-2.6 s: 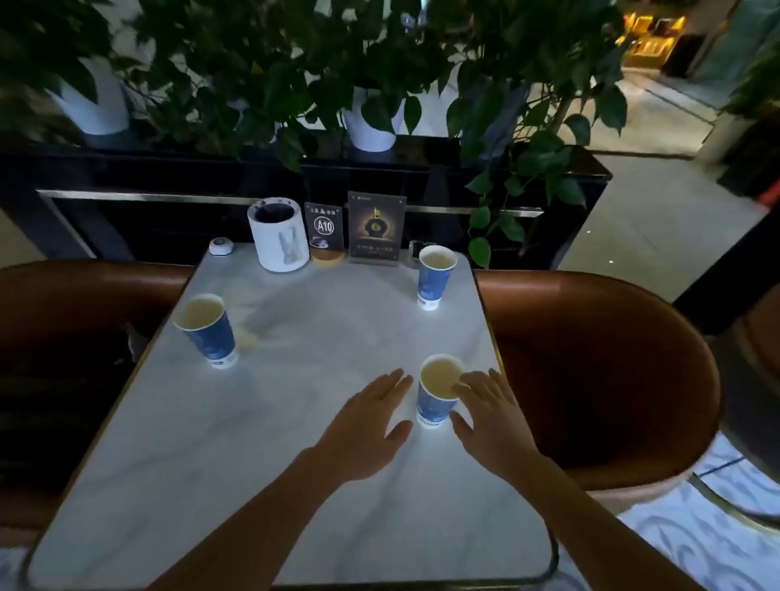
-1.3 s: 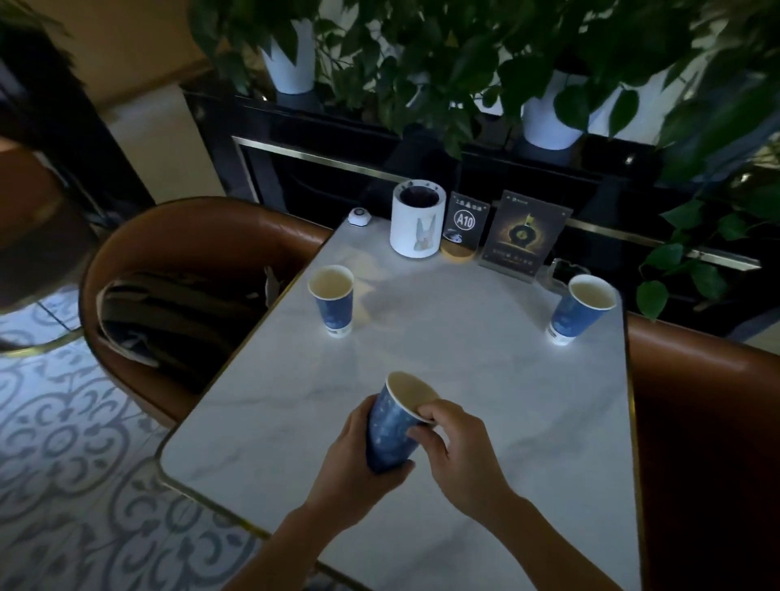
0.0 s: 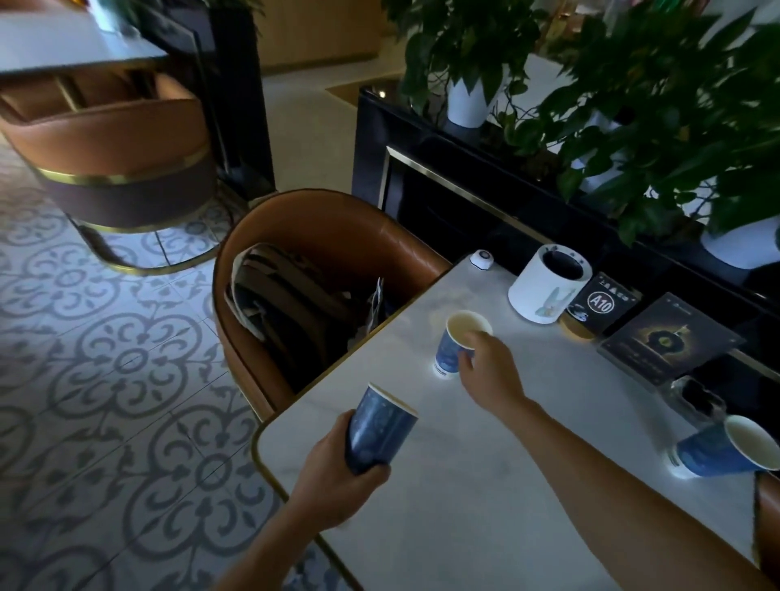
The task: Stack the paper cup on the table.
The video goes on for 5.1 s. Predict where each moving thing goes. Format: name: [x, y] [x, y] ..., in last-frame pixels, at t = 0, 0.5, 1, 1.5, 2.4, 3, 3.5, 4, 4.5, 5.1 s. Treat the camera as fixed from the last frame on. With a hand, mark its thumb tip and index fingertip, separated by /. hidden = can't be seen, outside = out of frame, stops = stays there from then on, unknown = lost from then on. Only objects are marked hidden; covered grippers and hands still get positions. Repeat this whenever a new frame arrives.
blue paper cup: [377, 433] [346, 461] [373, 474] [406, 495] [439, 508] [528, 534] [624, 540] [622, 525] [595, 526] [550, 553]
blue paper cup: [458, 344] [451, 351] [461, 380] [493, 442] [468, 464] [559, 500] [633, 517] [621, 500] [596, 498] [565, 522]
blue paper cup: [721, 448] [721, 448] [721, 448] [721, 448] [721, 448] [721, 448] [721, 448] [709, 446] [697, 437] [671, 479]
left hand: [390, 470]/[373, 418] [363, 486]/[347, 443] [391, 515]/[372, 450] [421, 549]/[401, 457] [457, 569]/[440, 469] outside/[531, 503] outside/[615, 522] [625, 581]/[614, 516] [608, 587]/[583, 507] outside/[536, 521]
right hand: [465, 353]/[465, 346] [465, 354]/[466, 362] [501, 383]/[503, 395] [547, 453]/[534, 451] [483, 489]/[473, 513] [583, 527]/[584, 559] [716, 523]/[700, 521] [747, 438]/[740, 446] [730, 456]/[731, 462] outside/[772, 546]

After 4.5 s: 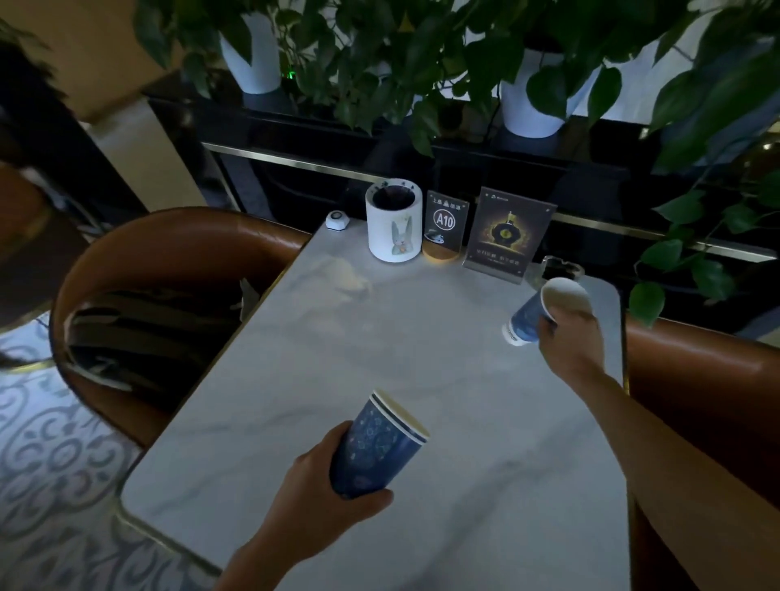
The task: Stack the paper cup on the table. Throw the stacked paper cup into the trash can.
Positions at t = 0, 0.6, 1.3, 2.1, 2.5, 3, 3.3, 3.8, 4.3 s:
blue paper cup: [374, 450] [336, 484] [222, 528] outside outside outside outside outside outside
blue paper cup: [399, 418] [363, 453] [251, 492] outside outside outside outside outside outside
blue paper cup: [542, 312] [467, 371] [299, 445] [274, 582] outside outside outside outside outside
left hand: [395, 500]/[370, 435] [338, 555]/[320, 469] outside/[187, 508] outside outside unknown
right hand: [547, 321]/[552, 326] [497, 379]/[497, 404] [270, 438]/[252, 457] outside/[185, 562] outside unknown

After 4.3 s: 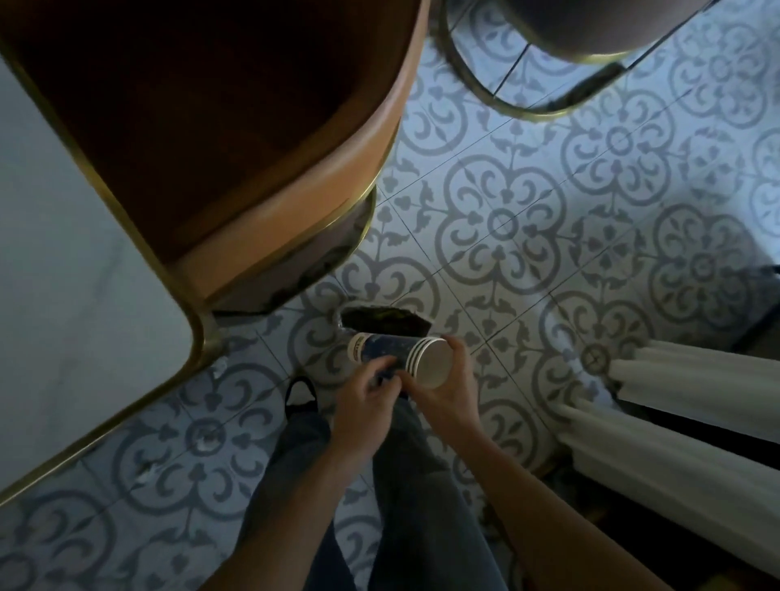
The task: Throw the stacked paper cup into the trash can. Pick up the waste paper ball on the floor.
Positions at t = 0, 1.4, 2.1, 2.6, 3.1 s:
blue paper cup: [388, 355] [406, 332] [404, 335] [404, 335] hidden
blue paper cup: [417, 359] [407, 330] [404, 334] [404, 334] hidden
blue paper cup: [429, 362] [407, 329] [405, 333] [405, 333] hidden
left hand: [398, 376]/[401, 358] [406, 346]/[401, 335] [296, 406]/[293, 394] [181, 517]/[181, 499] [175, 521]/[173, 510]
right hand: [396, 378]/[436, 337] [426, 344]/[419, 335] [348, 388]/[349, 394] [242, 475]/[249, 475] [211, 478]/[207, 465]

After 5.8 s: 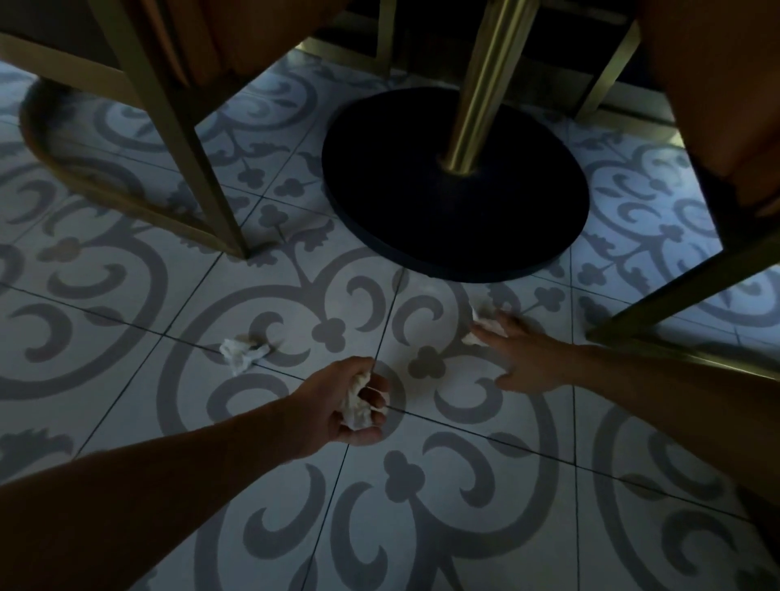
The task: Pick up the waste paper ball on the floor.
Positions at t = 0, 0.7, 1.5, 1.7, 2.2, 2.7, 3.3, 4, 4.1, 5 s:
crumpled white paper ball: [356, 403] [351, 404] [376, 415] [379, 423] [364, 422] [346, 415] [199, 428] [139, 466] [153, 455] outside
crumpled white paper ball: [485, 325] [469, 333] [373, 402] [374, 416] [364, 411] [343, 415] [182, 422] [108, 459] [125, 448] hidden
crumpled white paper ball: [243, 355] [243, 355] [243, 355] [243, 355] [243, 355] [243, 355] [243, 355] hidden hidden [325, 489]
left hand: [372, 366]/[387, 391] [367, 366]/[383, 388] [362, 336]/[403, 385] [364, 334]/[409, 383] [388, 358]/[396, 389] [371, 352]/[376, 390] [217, 376]/[228, 410] [154, 411]/[168, 443] [167, 400]/[180, 432] outside
right hand: [491, 382]/[469, 321] [489, 371]/[474, 315] [402, 419]/[364, 368] [406, 425]/[363, 381] [410, 436]/[357, 394] [396, 429]/[351, 389] [316, 409]/[268, 363] [271, 373]/[283, 371] [279, 370]/[297, 370] [277, 394]/[291, 430]

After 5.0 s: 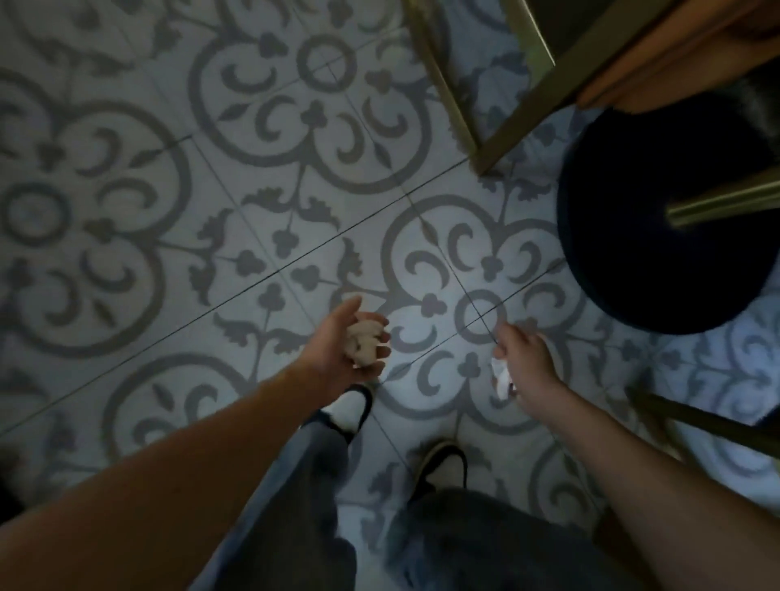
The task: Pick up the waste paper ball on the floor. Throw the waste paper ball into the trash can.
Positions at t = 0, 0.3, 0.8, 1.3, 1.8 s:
crumpled white paper ball: [362, 346] [347, 393] [524, 434] outside outside
crumpled white paper ball: [366, 336] [354, 377] [537, 414] outside outside
crumpled white paper ball: [502, 377] [518, 406] [697, 510] outside outside
left hand: [366, 301]/[385, 327] [341, 324]/[377, 352] [529, 350]/[565, 389] outside outside
right hand: [499, 326]/[505, 350] [515, 328]/[514, 364] [691, 384]/[705, 458] outside outside

